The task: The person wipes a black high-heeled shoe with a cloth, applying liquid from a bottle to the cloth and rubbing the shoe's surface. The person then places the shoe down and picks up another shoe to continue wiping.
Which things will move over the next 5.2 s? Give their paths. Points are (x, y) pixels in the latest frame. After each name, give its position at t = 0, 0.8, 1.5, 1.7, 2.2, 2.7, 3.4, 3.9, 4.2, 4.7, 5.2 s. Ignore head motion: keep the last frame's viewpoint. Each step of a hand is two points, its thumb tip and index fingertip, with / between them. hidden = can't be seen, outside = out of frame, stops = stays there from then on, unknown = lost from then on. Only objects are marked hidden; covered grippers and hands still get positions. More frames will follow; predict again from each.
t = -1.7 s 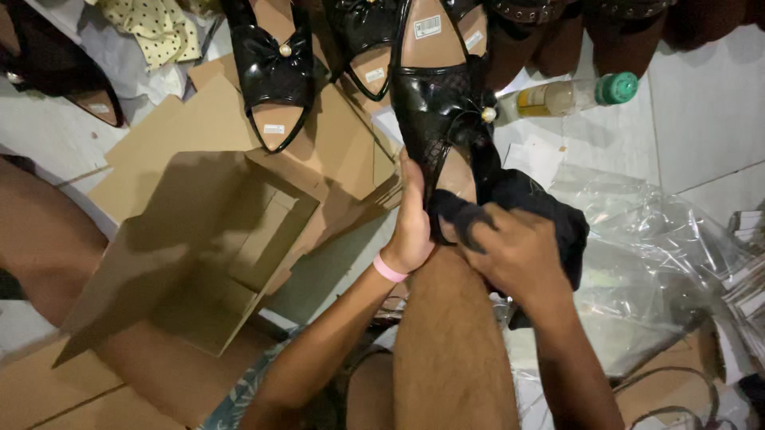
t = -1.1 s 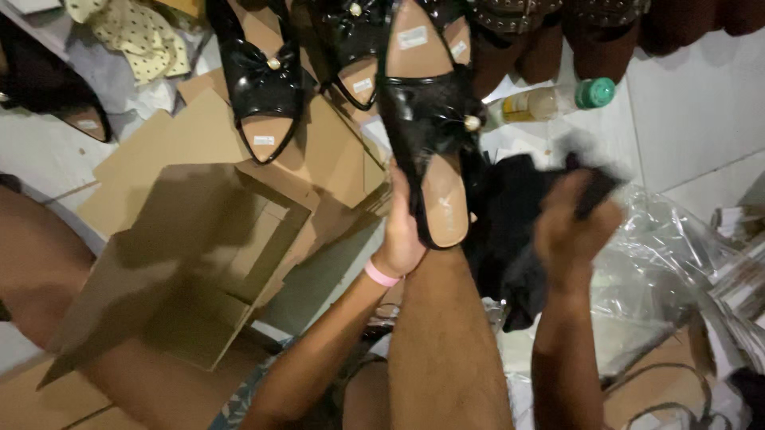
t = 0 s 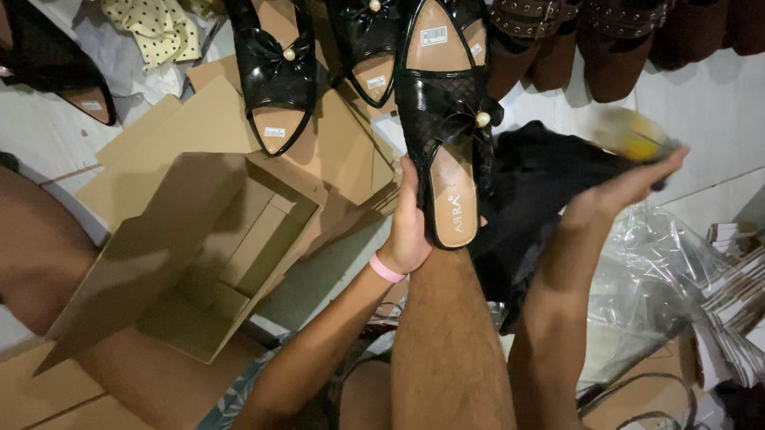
black pointed sandal with pearl bow: (442, 117) (450, 117) (456, 117) (459, 117) (460, 118) (450, 120) (452, 120) (457, 119) (454, 120) (463, 120) (474, 120)
black cloth: (535, 197) (537, 202) (531, 213) (533, 212) (536, 221) (534, 222) (532, 221) (525, 215) (533, 213) (527, 221) (527, 214)
clear bottle with green cap and yellow label: (629, 136) (633, 129) (571, 90) stops
left hand: (402, 160)/(462, 162) (406, 159)/(468, 166) (412, 162)/(453, 141) (419, 165)/(439, 132) (422, 167)/(439, 131) (417, 167)/(436, 132) (418, 172)/(430, 132) (419, 171)/(432, 133) (416, 166)/(435, 133) (429, 169)/(438, 131) (431, 169)/(447, 130)
right hand: (688, 148)/(672, 139) (691, 145)/(699, 152) (476, 222)/(502, 205) (471, 210)/(491, 217) (464, 234)/(477, 229) (458, 231)/(475, 226) (451, 217)/(477, 227) (466, 201)/(483, 206) (462, 221)/(478, 223) (463, 212)/(480, 211) (471, 207)/(489, 210)

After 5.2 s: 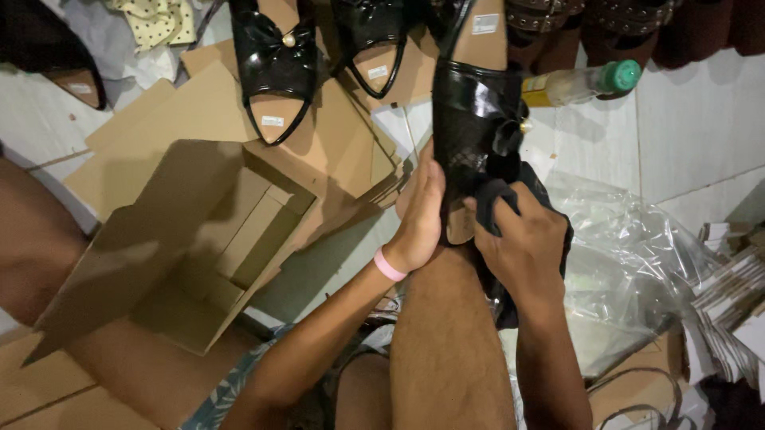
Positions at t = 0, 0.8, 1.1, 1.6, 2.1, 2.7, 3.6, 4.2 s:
black cloth: (526, 210) (527, 208) (525, 208) (525, 206) (530, 219) (526, 210) (526, 208) (533, 226)
right hand: (470, 202)/(487, 206) (473, 199)/(490, 202) (470, 199)/(488, 200) (470, 199)/(489, 202) (461, 222)/(475, 220) (477, 208)/(489, 219) (477, 200)/(490, 208) (470, 208)/(481, 220)

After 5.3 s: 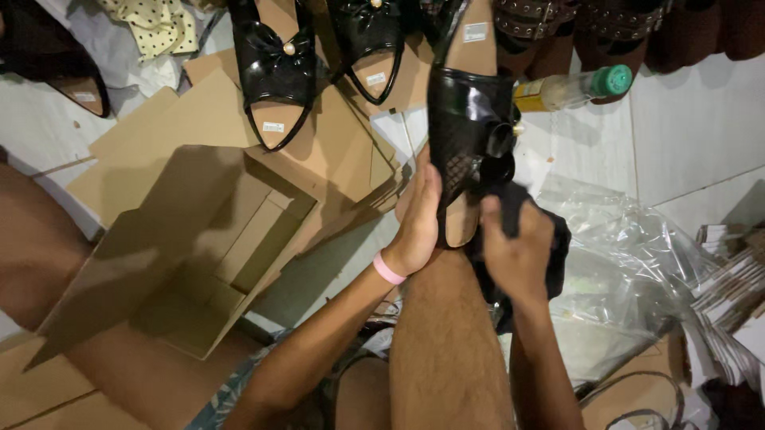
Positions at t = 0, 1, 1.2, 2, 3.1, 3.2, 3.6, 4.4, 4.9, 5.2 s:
black pointed sandal with pearl bow: (471, 119) (461, 119) (468, 118) (462, 118) (479, 120) (478, 119) (481, 119) (466, 117) (452, 116) (447, 116)
black cloth: (530, 225) (529, 224) (524, 215) (520, 212) (525, 216) (524, 213) (521, 212) (532, 202) (524, 203) (527, 197)
clear bottle with green cap and yellow label: (570, 90) (570, 90) (570, 90) (570, 90) (570, 90) (570, 90) (570, 90) (570, 90) (561, 94) (590, 110)
left hand: (427, 166)/(443, 129) (426, 163)/(442, 128) (430, 165)/(444, 128) (424, 164)/(441, 128) (433, 167)/(444, 128) (432, 166)/(444, 127) (435, 167)/(447, 128) (414, 158)/(466, 157) (416, 177)/(452, 144) (412, 179)/(449, 149)
right hand: (487, 202)/(490, 216) (465, 215)/(484, 221) (473, 221)/(493, 229) (470, 226)/(481, 224) (467, 208)/(492, 227) (467, 209)/(493, 229) (472, 205)/(490, 217) (597, 109)/(649, 88) (571, 87)/(607, 76) (641, 102)/(655, 110)

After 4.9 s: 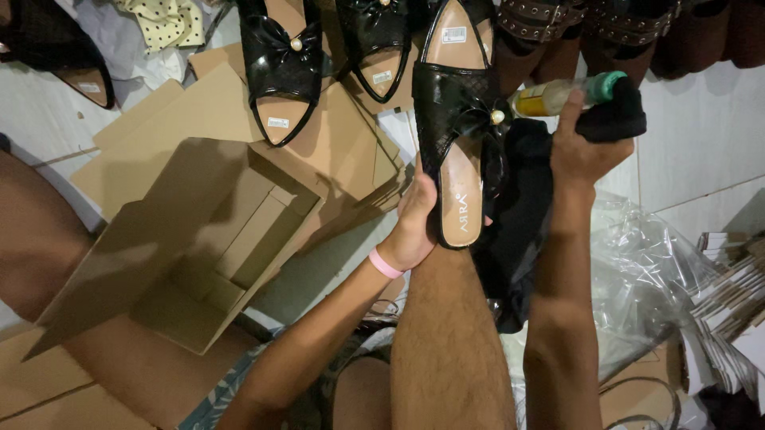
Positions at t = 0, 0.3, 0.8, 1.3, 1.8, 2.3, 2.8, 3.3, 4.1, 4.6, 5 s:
black pointed sandal with pearl bow: (457, 116) (451, 116) (453, 116) (458, 117) (479, 121) (477, 120) (478, 120) (478, 121) (465, 120) stops
black cloth: (526, 205) (529, 200) (546, 200) (528, 205) (532, 218) (531, 216) (528, 215) (532, 219) (530, 221) (525, 212) (529, 218)
clear bottle with green cap and yellow label: (567, 97) (595, 114) (673, 148) (574, 102) stops
left hand: (419, 176)/(456, 144) (414, 178)/(452, 150) (415, 172)/(463, 156) (422, 177)/(455, 146) (448, 189)/(448, 135) (443, 190)/(450, 136) (443, 191)/(448, 136) (448, 188)/(445, 135) (443, 185)/(442, 131) (438, 182)/(442, 138) (441, 180)/(433, 135)
right hand: (576, 91)/(613, 80) (646, 107)/(660, 116) (688, 176)/(662, 153) (603, 96)/(612, 95) (474, 220)/(495, 229) (488, 215)/(501, 221) (495, 199)/(500, 204) (487, 203)/(488, 204) (473, 235)/(486, 234) (484, 225)/(494, 223) (474, 233)/(482, 226)

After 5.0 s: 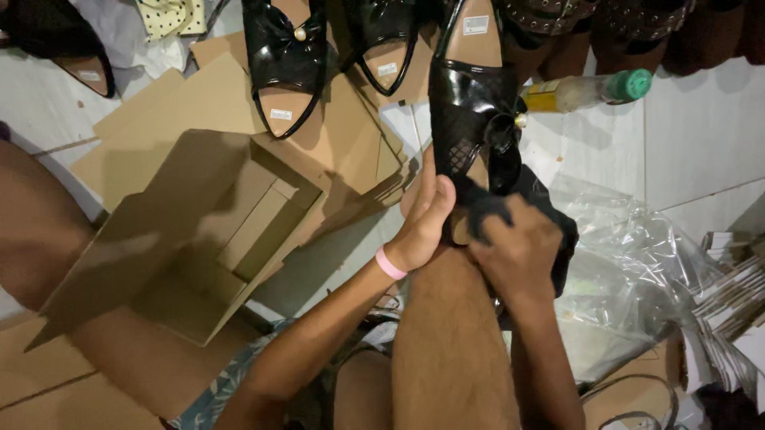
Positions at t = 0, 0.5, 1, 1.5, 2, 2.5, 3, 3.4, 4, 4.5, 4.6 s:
black pointed sandal with pearl bow: (472, 115) (481, 114) (488, 115) (489, 115) (481, 114) (476, 114) (461, 113) (474, 112) (473, 113) (470, 112) (464, 112)
black cloth: (533, 215) (525, 204) (532, 210) (533, 211) (527, 208) (531, 209) (529, 214) (527, 206) (524, 216) (515, 213) (529, 214)
right hand: (476, 229)/(485, 222) (491, 211)/(497, 199) (473, 208)/(490, 207) (481, 219)/(490, 215) (477, 205)/(493, 211) (478, 228)/(486, 218) (468, 230)/(472, 219) (481, 229)/(488, 224) (484, 229)/(481, 206) (484, 222)/(496, 219) (486, 233)/(497, 232)

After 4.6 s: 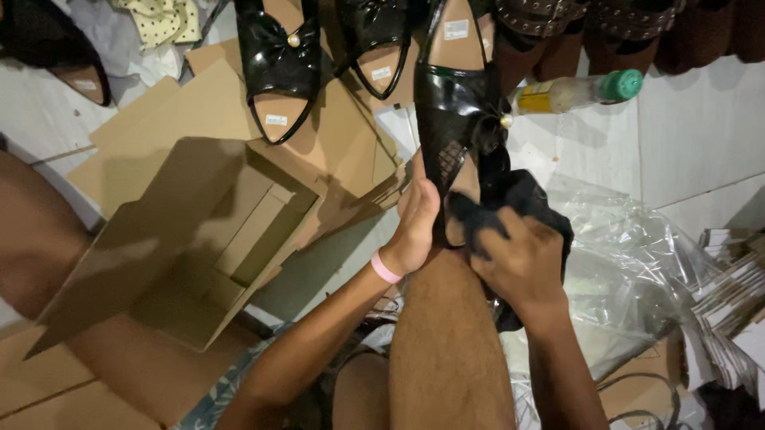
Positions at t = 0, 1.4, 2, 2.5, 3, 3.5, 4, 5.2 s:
black cloth: (526, 215) (511, 223) (525, 212) (518, 210) (516, 210) (537, 206) (528, 202) (549, 190)
clear bottle with green cap and yellow label: (576, 93) (576, 93) (576, 93) (576, 93) (576, 93) (576, 93) (570, 93) (636, 115)
left hand: (429, 178)/(441, 131) (431, 174)/(458, 136) (427, 175)/(448, 131) (433, 177)/(454, 132) (430, 181)/(450, 133) (410, 177)/(455, 137) (463, 188)/(455, 147) (465, 177)/(457, 151)
right hand: (484, 234)/(495, 233) (481, 205)/(483, 206) (477, 221)/(485, 216) (470, 213)/(488, 210) (478, 224)/(491, 216) (614, 114)/(682, 100) (578, 85)/(618, 79) (706, 147)/(690, 133)

